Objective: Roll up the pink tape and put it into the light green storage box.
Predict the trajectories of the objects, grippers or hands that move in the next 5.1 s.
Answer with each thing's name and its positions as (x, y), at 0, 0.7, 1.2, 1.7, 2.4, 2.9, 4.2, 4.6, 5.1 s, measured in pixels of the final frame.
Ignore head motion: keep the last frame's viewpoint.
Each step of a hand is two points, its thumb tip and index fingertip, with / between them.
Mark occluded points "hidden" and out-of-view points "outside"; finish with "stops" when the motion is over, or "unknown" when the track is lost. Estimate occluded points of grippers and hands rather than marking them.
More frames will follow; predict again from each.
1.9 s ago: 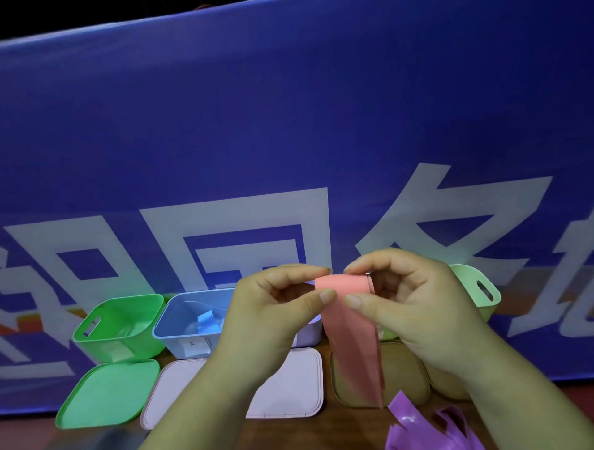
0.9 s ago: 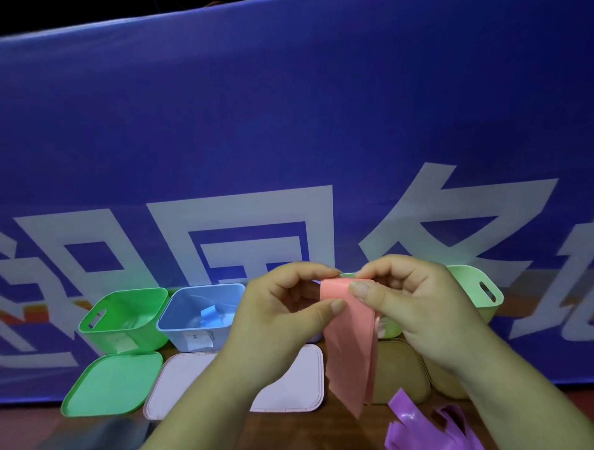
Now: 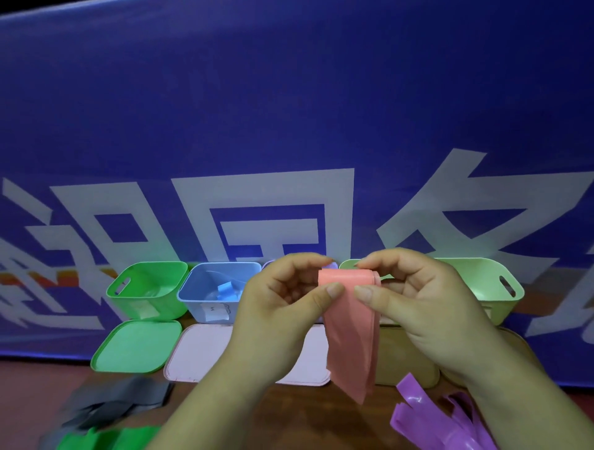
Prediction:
pink tape strips: (351, 327) (346, 338) (354, 374) (347, 410) (216, 375) (136, 323) (87, 322) (98, 312) (98, 306)
left hand: (338, 290)/(336, 265) (331, 303)/(328, 277) (340, 339)/(338, 308) (325, 360)/(326, 326) (210, 352)/(212, 310) (138, 313)/(140, 281) (95, 306)/(103, 284) (105, 301)/(104, 277) (105, 295)/(109, 274)
right hand: (360, 295)/(356, 268) (348, 291)/(342, 278) (363, 308)/(355, 308) (349, 380)/(349, 337) (225, 343)/(235, 316) (148, 287)/(154, 284) (93, 308)/(102, 286) (105, 292)/(121, 279) (105, 287)/(116, 273)

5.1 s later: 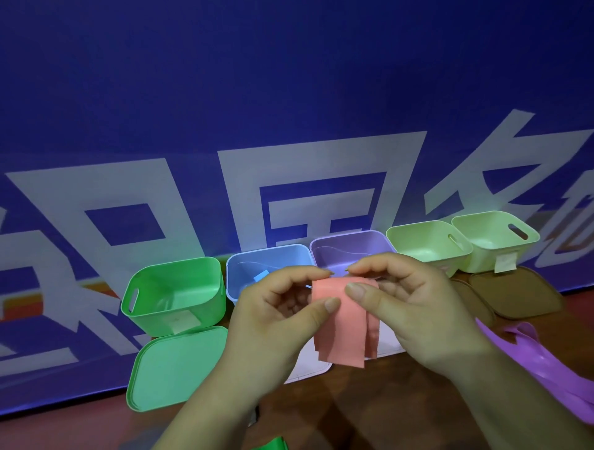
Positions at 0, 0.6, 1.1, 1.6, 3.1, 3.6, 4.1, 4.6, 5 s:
pink tape strips: (344, 320) (337, 314) (343, 317) (339, 316) (338, 318) (345, 313) (349, 307) (366, 309) (400, 290)
left hand: (336, 304)/(332, 275) (328, 292)/(327, 270) (338, 306)/(332, 269) (332, 307)/(328, 274) (328, 314)/(328, 293) (345, 317)/(339, 288) (343, 312)/(343, 288) (361, 306)/(362, 285) (403, 286)/(400, 270)
right hand: (352, 293)/(348, 271) (338, 300)/(343, 272) (345, 284)/(346, 272) (341, 304)/(344, 274) (342, 317)/(343, 293) (356, 302)/(350, 286) (364, 303)/(356, 287) (381, 291)/(367, 285) (425, 272)/(409, 266)

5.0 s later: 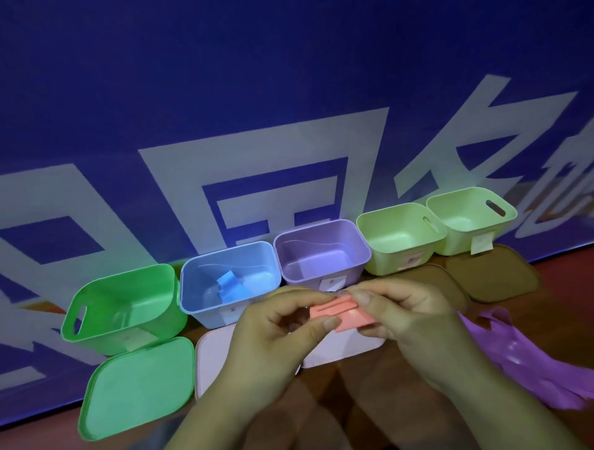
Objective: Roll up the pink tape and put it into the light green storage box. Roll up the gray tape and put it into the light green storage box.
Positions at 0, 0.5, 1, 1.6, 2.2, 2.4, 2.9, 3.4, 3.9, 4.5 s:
pink tape strips: (343, 313) (398, 258) (394, 236) (384, 244) stops
gray tape strips: (190, 449) (190, 449) (190, 449) (190, 449) (190, 449) (190, 449) (190, 449) (190, 449) (126, 439) (87, 437)
left hand: (336, 319)/(335, 297) (402, 253)/(405, 243) (406, 233)/(403, 226) (413, 243)/(400, 232) (354, 367)/(330, 340) (311, 429)/(287, 399) outside outside/(146, 437) outside/(156, 442) (145, 429)/(146, 401)
right hand: (363, 300)/(348, 289) (414, 250)/(412, 241) (427, 232)/(427, 228) (432, 241)/(430, 235) (388, 332)/(377, 317) (341, 369)/(329, 341) outside/(219, 412) (203, 439)/(210, 410) (213, 420)/(214, 402) (171, 416)/(149, 410)

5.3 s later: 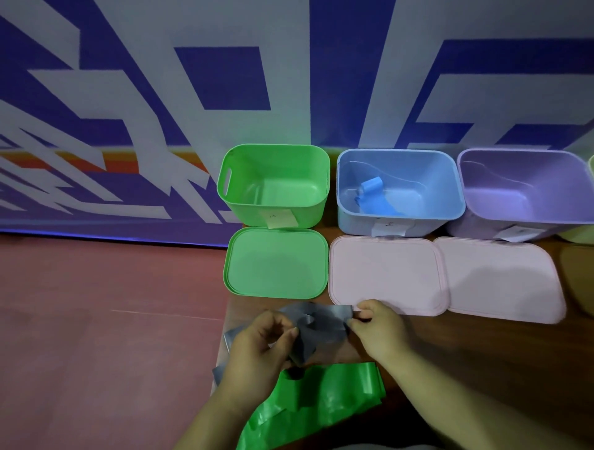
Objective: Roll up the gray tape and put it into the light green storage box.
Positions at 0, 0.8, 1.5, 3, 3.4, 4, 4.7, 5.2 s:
gray tape strips: (311, 329) (332, 315) (578, 416) (430, 407) (291, 368) (279, 348) (344, 345) (574, 429)
left hand: (290, 332)/(291, 338) (318, 309)/(317, 309) (587, 393)/outside (429, 406)/(437, 409) (257, 365)/(259, 367) (240, 311)/(238, 308) (331, 346)/(334, 344) outside
right hand: (348, 318)/(355, 307) (369, 294)/(375, 280) outside (455, 383)/(455, 383) (323, 316)/(322, 310) (288, 306)/(284, 294) (371, 304)/(375, 300) outside

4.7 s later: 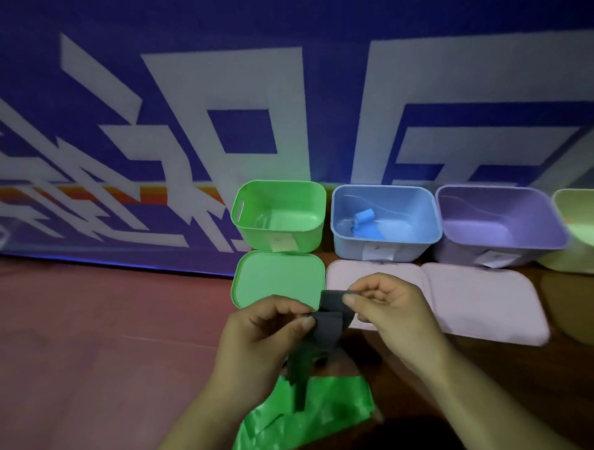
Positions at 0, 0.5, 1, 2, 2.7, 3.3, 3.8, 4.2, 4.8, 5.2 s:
gray tape strips: (323, 332) (483, 373) (567, 379) (349, 341) (274, 337) (274, 338) (314, 339) (468, 411) outside outside
left hand: (308, 325)/(310, 320) (483, 349)/(477, 326) (554, 335)/(545, 312) (334, 314)/(342, 307) (247, 312)/(250, 309) (254, 309)/(256, 303) (298, 338)/(297, 320) (471, 376)/(452, 340) outside (564, 302)/outside
right hand: (345, 299)/(347, 295) (502, 316)/(507, 311) outside/(590, 324) (364, 309)/(360, 302) (334, 346)/(341, 334) (327, 342)/(323, 337) (350, 296)/(341, 287) (516, 343)/(499, 319) outside outside

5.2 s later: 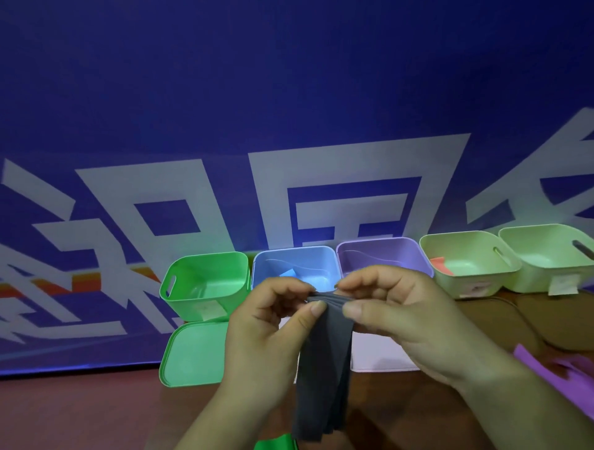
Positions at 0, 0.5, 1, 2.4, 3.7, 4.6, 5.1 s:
gray tape strips: (325, 362) (324, 278) (336, 228) (355, 225) (355, 239) (364, 250) (363, 246)
left hand: (321, 306)/(315, 290) (313, 241)/(299, 200) (343, 182)/(301, 106) (345, 160)/(354, 114) (347, 179)/(355, 144) (365, 188)/(368, 159) (357, 197)/(366, 161)
right hand: (345, 311)/(337, 286) (330, 222)/(324, 205) (347, 130)/(348, 109) (377, 162)/(373, 111) (373, 172)/(366, 144) (382, 185)/(380, 152) (386, 193)/(371, 168)

